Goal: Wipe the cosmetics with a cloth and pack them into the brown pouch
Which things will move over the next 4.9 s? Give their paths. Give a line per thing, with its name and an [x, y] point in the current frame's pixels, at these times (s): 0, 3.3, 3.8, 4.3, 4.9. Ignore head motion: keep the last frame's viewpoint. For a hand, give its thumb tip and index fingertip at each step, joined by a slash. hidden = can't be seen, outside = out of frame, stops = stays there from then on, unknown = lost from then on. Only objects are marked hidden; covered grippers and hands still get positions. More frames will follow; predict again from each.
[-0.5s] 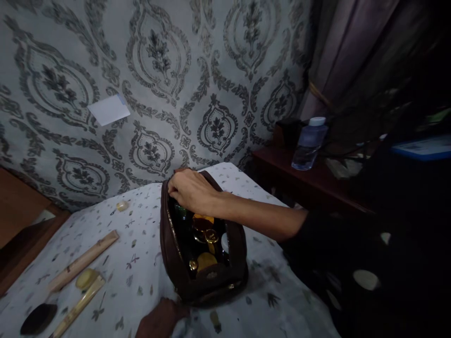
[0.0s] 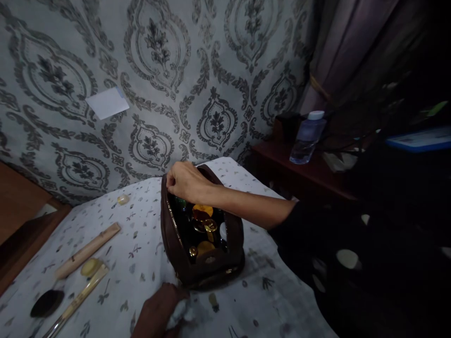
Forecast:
white cloth: [179, 312] [177, 310] [156, 316] [39, 292] [51, 309]
left hand: [181, 315]/[186, 297] [178, 313]/[188, 296] [150, 317]/[164, 304] [38, 297]/[47, 286] [63, 307]/[70, 286]

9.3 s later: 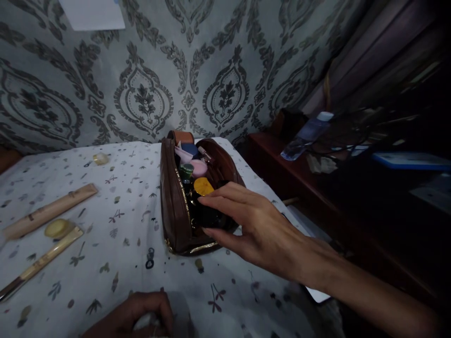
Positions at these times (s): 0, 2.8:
right hand: [205, 228]/[196, 204] [200, 223]/[185, 211]

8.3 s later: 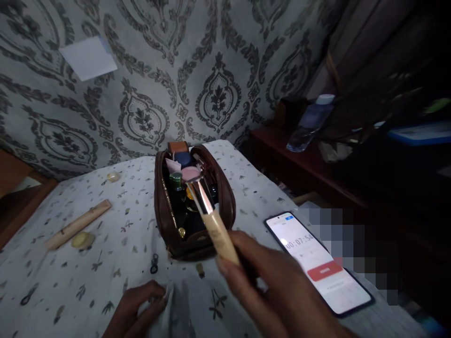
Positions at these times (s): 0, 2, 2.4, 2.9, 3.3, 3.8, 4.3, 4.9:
white cloth: [165, 297] hidden [119, 288] [128, 290] [134, 291] [144, 292] [143, 293] [134, 290]
small round yellow jar: [82, 240] [82, 240] [82, 240] hidden hidden hidden hidden [151, 283]
right hand: [219, 261]/[208, 256] [162, 199]/[175, 227] [138, 336]/outside [128, 314]/[137, 324] [132, 313]/[135, 316] [147, 313]/[138, 301] [134, 325]/[141, 302] outside/[132, 281]

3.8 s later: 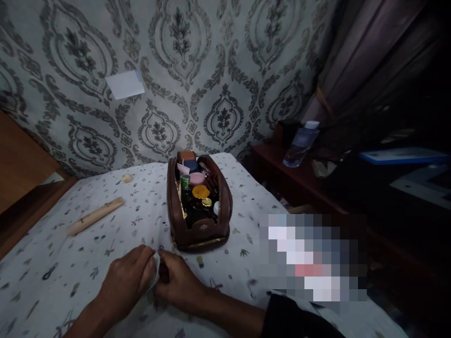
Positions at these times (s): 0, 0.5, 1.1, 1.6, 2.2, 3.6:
white cloth: [155, 267] [155, 266] [146, 266] [149, 261] [140, 266] [128, 267]
small round yellow jar: hidden hidden [157, 266] [160, 256] [151, 259] hidden
left hand: [151, 257]/[154, 262] [158, 257]/[155, 265] [150, 241]/[150, 244] [152, 252]/[155, 251] [142, 242]/[152, 242] [133, 274]/[138, 261]
right hand: [155, 286]/[149, 274] [144, 293]/[151, 278] [139, 303]/[144, 260] [148, 277]/[155, 254] [142, 279]/[153, 251] [129, 270]/[136, 262]

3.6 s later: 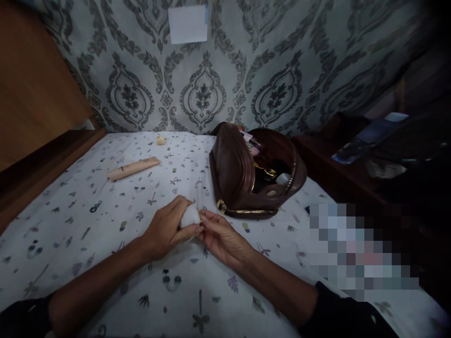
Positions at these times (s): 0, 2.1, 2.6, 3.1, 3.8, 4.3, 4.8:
white cloth: [190, 217] [189, 235] [183, 237] [180, 230] [131, 173] [141, 191] [154, 215]
long beige tube: [134, 168] [134, 168] [134, 168] [134, 168] [140, 166] [148, 187] [159, 216]
left hand: [200, 224]/[196, 214] [189, 236]/[199, 229] [184, 238]/[187, 227] [186, 230]/[186, 224] [133, 171]/[130, 164] unknown
right hand: [200, 218]/[197, 214] [257, 169]/[249, 167] [257, 173]/[249, 167] [281, 192]/[276, 199] [190, 258]/[183, 256] [186, 251]/[181, 245] [178, 251]/[181, 225]

